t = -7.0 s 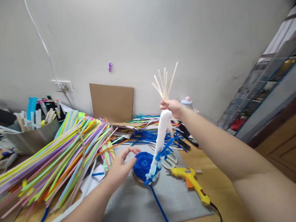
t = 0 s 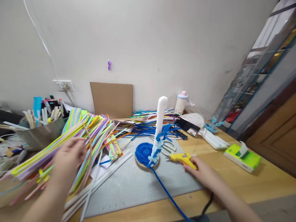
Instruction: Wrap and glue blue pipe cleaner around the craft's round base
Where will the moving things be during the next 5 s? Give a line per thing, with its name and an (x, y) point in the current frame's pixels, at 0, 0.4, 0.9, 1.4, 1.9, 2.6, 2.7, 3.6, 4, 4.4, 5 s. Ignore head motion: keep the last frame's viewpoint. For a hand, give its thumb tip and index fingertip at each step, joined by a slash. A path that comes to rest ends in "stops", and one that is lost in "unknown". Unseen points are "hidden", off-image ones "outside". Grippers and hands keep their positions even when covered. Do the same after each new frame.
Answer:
long blue pipe cleaner: (169, 194) (169, 194) (158, 167) (158, 165) (156, 170) (155, 170) stops
left hand: (102, 148)/(103, 146) (149, 166)/(152, 163) (150, 168)/(153, 163) (153, 170)/(154, 162) (144, 176)/(147, 169) (142, 171)/(147, 167) (141, 172)/(145, 163) (134, 187)/(144, 172) (136, 186)/(144, 172) (137, 187)/(144, 172) (141, 193)/(147, 174)
right hand: (185, 164)/(191, 167) (165, 176)/(166, 173) (160, 168)/(158, 170) (160, 164)/(158, 161) (155, 172)/(153, 164) stops

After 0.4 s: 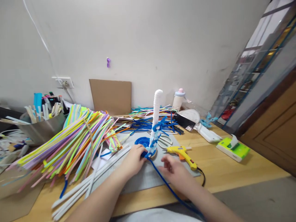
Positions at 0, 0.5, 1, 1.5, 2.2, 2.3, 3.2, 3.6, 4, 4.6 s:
long blue pipe cleaner: (170, 188) (155, 159) (155, 157) (153, 161) (152, 161) stops
left hand: (146, 157)/(149, 154) (147, 159)/(150, 154) (150, 161)/(151, 154) (142, 166)/(145, 159) (140, 162)/(144, 158) (139, 163)/(142, 155) (133, 175)/(142, 163) (134, 175)/(142, 163) (135, 176)/(142, 163) (139, 180)/(145, 164)
right hand: (161, 165)/(162, 162) (157, 159)/(155, 161) (157, 155)/(155, 153) (152, 163)/(150, 155) stops

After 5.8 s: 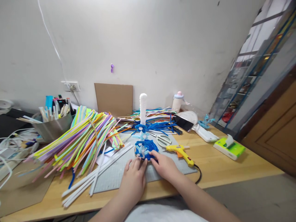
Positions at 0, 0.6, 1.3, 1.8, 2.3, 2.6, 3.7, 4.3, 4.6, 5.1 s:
yellow hot glue gun: (180, 152) (180, 152) (180, 152) (176, 149) (186, 144) (185, 152) (167, 159) (171, 158) (173, 157) (174, 156)
long blue pipe cleaner: (151, 158) (150, 158) (149, 167) (165, 186) stops
left hand: (141, 173)/(148, 161) (145, 160)/(145, 154) (142, 158)/(145, 156) stops
right hand: (152, 159)/(149, 154) (152, 159)/(149, 154) (153, 171)/(152, 175) (176, 152)/(178, 156) (184, 150)/(185, 148) (176, 155)/(175, 156) (161, 163)/(161, 165) (166, 160)/(165, 161) (167, 160)/(166, 161) (169, 158)/(168, 159)

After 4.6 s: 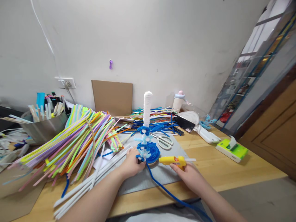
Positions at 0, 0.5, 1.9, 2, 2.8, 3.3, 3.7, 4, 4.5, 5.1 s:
yellow hot glue gun: (177, 161) (178, 159) (187, 154) stops
long blue pipe cleaner: (169, 193) (169, 193) (152, 175) (153, 177) (156, 165) (157, 161) (157, 158) (157, 158) (157, 166) (157, 165)
left hand: (144, 162)/(146, 160) (144, 162)/(146, 160) (144, 162)/(146, 159) (144, 162)/(146, 159) (144, 161)/(145, 160) (144, 162)/(146, 160) (148, 167)/(146, 152) (148, 167)/(143, 148) (147, 168)/(149, 150) (141, 168)/(138, 155)
right hand: (171, 164)/(169, 164) (172, 162)/(171, 162) (156, 180)/(157, 179) (155, 181)/(157, 180) (161, 163)/(162, 167) (160, 158)/(161, 161) (159, 159)/(157, 145) (159, 159)/(155, 147) (158, 166)/(161, 160) (158, 165)/(162, 160)

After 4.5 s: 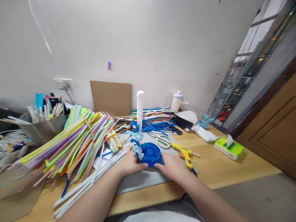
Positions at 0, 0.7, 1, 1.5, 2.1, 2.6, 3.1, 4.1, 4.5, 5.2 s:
left hand: (146, 167)/(148, 150) (140, 167)/(137, 155) (149, 182)/(152, 165) (152, 180)/(155, 166) (153, 183)/(157, 172) (156, 182)/(159, 163) (146, 179)/(153, 164) (147, 179)/(155, 166) (147, 180)/(155, 165) (150, 181)/(155, 166)

